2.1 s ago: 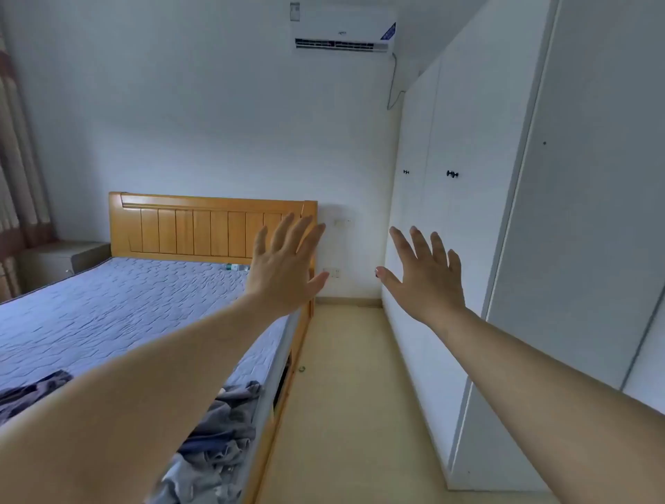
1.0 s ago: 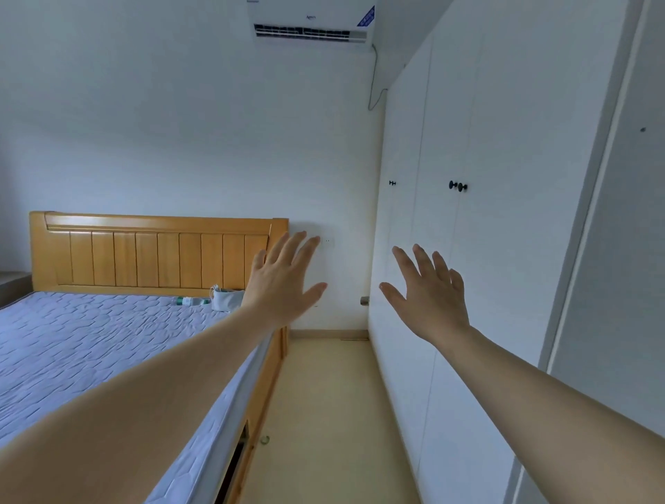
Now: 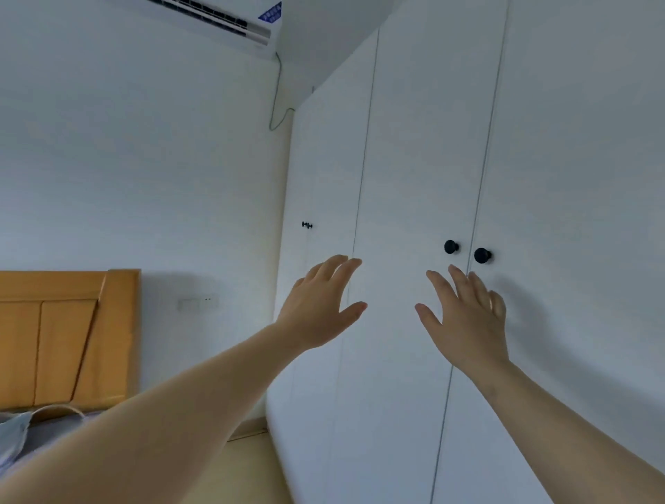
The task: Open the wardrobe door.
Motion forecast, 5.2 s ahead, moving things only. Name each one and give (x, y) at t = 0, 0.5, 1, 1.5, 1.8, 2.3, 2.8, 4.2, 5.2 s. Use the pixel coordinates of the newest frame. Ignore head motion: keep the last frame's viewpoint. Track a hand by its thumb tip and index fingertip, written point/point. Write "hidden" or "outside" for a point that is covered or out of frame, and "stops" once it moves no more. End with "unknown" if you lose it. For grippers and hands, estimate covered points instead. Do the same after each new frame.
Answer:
white wardrobe door with black knob: (572, 260) (572, 260) (627, 269) (610, 266) (550, 261) (495, 303) (661, 372) (436, 464) (436, 464)
white wardrobe door with black knob: (414, 249) (414, 249) (414, 249) (414, 249) (414, 249) (414, 249) (414, 249) (414, 249) (381, 233)
left hand: (366, 296)/(361, 250) (439, 256)/(431, 229) (457, 255)/(457, 231) (449, 266)/(455, 239) (439, 272)/(446, 245) (420, 316)/(431, 311) outside/(628, 445) (442, 320)/(449, 315) (439, 248)/(451, 241)
right hand: (423, 296)/(432, 264) (457, 268)/(468, 251) (478, 250)/(483, 247) (471, 253)/(470, 250) (445, 248)/(441, 249) (417, 241)/(398, 261) (651, 317)/(542, 323) (479, 285)/(473, 274) (453, 283)/(446, 277)

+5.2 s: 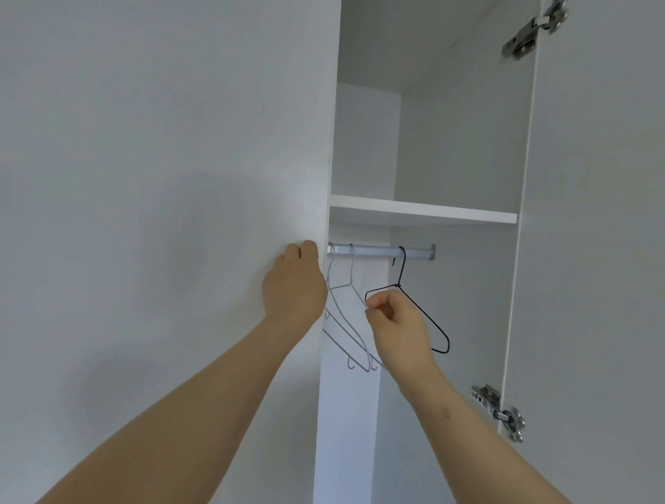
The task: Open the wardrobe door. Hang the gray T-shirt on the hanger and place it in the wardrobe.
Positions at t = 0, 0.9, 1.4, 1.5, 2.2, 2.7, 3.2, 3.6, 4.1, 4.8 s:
white wardrobe door with black knob: (171, 249) (17, 391) hidden hidden hidden hidden hidden hidden hidden hidden
left hand: (301, 263)/(305, 251) outside unknown
right hand: (374, 307)/(364, 302) (139, 496)/outside unknown

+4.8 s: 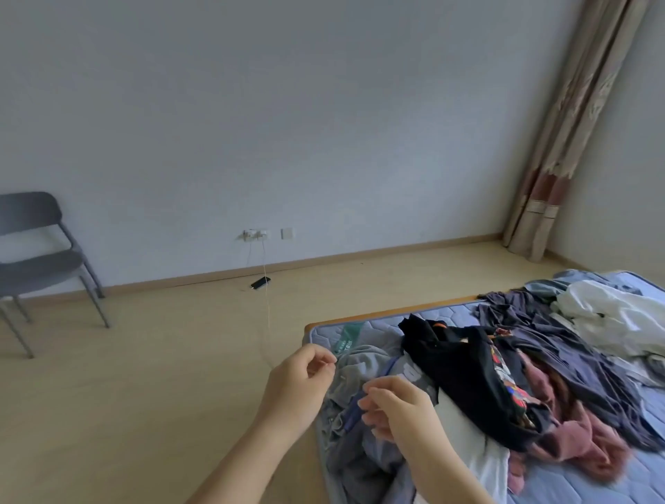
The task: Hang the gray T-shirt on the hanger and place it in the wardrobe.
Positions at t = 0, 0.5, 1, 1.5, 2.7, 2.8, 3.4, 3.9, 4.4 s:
gray printed T-shirt: (372, 462) (372, 462) (372, 462) (372, 462) (372, 462) (372, 462) (372, 462) (405, 385) (413, 363)
left hand: (333, 362)/(341, 365) (403, 320)/(410, 322) (426, 324)/(431, 324) (430, 347)/(435, 346) (422, 370)/(415, 360) (415, 373)/(401, 356) (424, 344)/(416, 352) (400, 383)/(392, 374) (416, 364)/(408, 364)
right hand: (374, 391)/(363, 392) (436, 365)/(428, 361) (452, 356)/(444, 352) (474, 373)/(467, 367) (462, 394)/(466, 394) (460, 395)/(464, 394) (457, 383)/(460, 380) (439, 396)/(442, 398) (446, 394)/(448, 396)

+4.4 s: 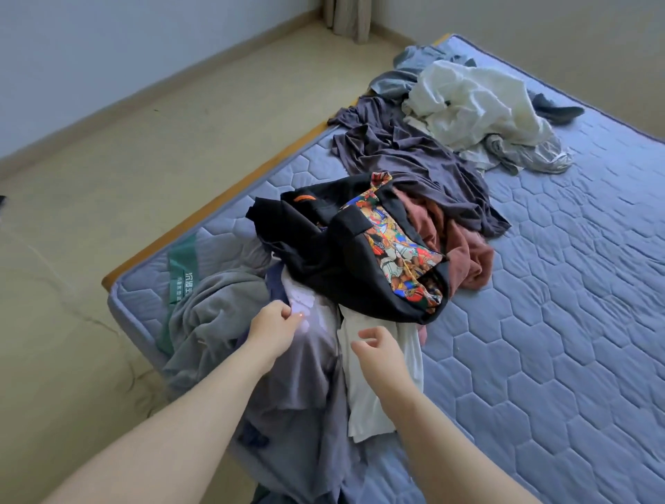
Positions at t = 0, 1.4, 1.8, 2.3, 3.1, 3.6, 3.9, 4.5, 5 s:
right hand: (356, 342)/(356, 335) outside unknown

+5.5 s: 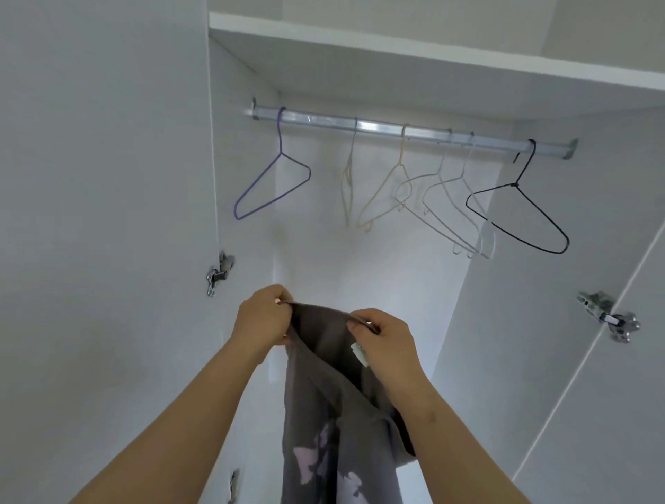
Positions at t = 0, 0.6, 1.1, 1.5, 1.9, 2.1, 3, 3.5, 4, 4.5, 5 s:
gray printed T-shirt: (338, 410) (273, 323) (264, 281) (257, 282) (255, 292) (260, 326) (364, 432) (401, 447) (318, 442) (328, 425) (373, 412)
purple hanger: (275, 179) (275, 179) (275, 179) (279, 177) (277, 159) (280, 189) (362, 333) (427, 387) (415, 399) (391, 392) (403, 364)
left hand: (277, 311)/(294, 307) (254, 243)/(255, 238) (224, 208)/(238, 202) (227, 205)/(238, 204) (228, 215)/(240, 209) (243, 236)/(252, 230) (340, 299)/(351, 300) (374, 335)/(380, 334) (303, 320)/(311, 326) (362, 333)/(362, 333) (389, 331)/(372, 334)
right hand: (351, 318)/(341, 319) (291, 239)/(282, 243) (253, 189)/(252, 193) (245, 187)/(244, 185) (266, 182)/(265, 178) (276, 221)/(281, 222) (436, 384)/(455, 407) (451, 349)/(459, 369) (439, 371)/(462, 391) (406, 362)/(420, 384) (416, 321)/(419, 344)

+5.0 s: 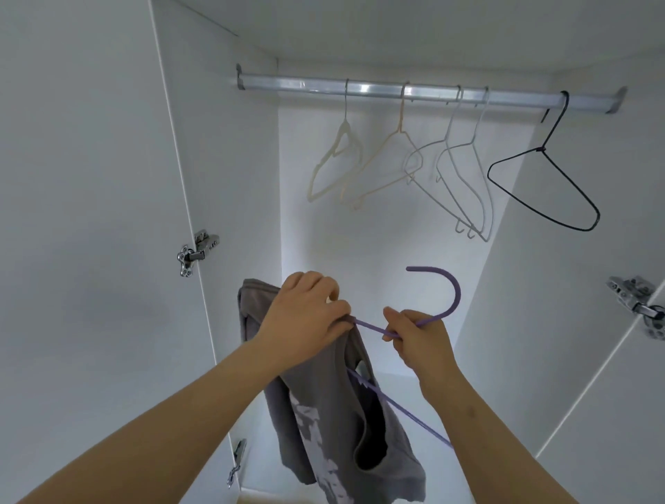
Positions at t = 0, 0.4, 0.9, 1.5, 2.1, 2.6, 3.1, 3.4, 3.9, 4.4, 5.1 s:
gray printed T-shirt: (327, 405) (319, 405) (287, 410) (262, 423) (265, 436) (280, 436) (291, 432) (295, 433) (321, 429) (314, 428) (315, 423)
purple hanger: (379, 353) (396, 289) (380, 275) (312, 276) (286, 304) (298, 306) (305, 304) (313, 296) (351, 298) (338, 300) (332, 293)
left hand: (351, 319)/(339, 321) (354, 280)/(350, 276) (331, 264)/(328, 258) (258, 268)/(255, 265) (222, 302)/(221, 300) (249, 312)/(241, 318) (248, 313)/(256, 290) (260, 303)/(263, 303) (273, 308)/(291, 296) (295, 292)/(295, 289) (289, 281)/(286, 289)
right hand: (386, 308)/(385, 335) (376, 308)/(381, 305) (312, 337)/(310, 323) (381, 414)/(402, 417) (412, 349)/(406, 348) (411, 343)/(404, 344) (395, 323)/(399, 331) (393, 307)/(402, 324) (378, 297)/(392, 315) (367, 301)/(375, 315) (403, 290)/(414, 334)

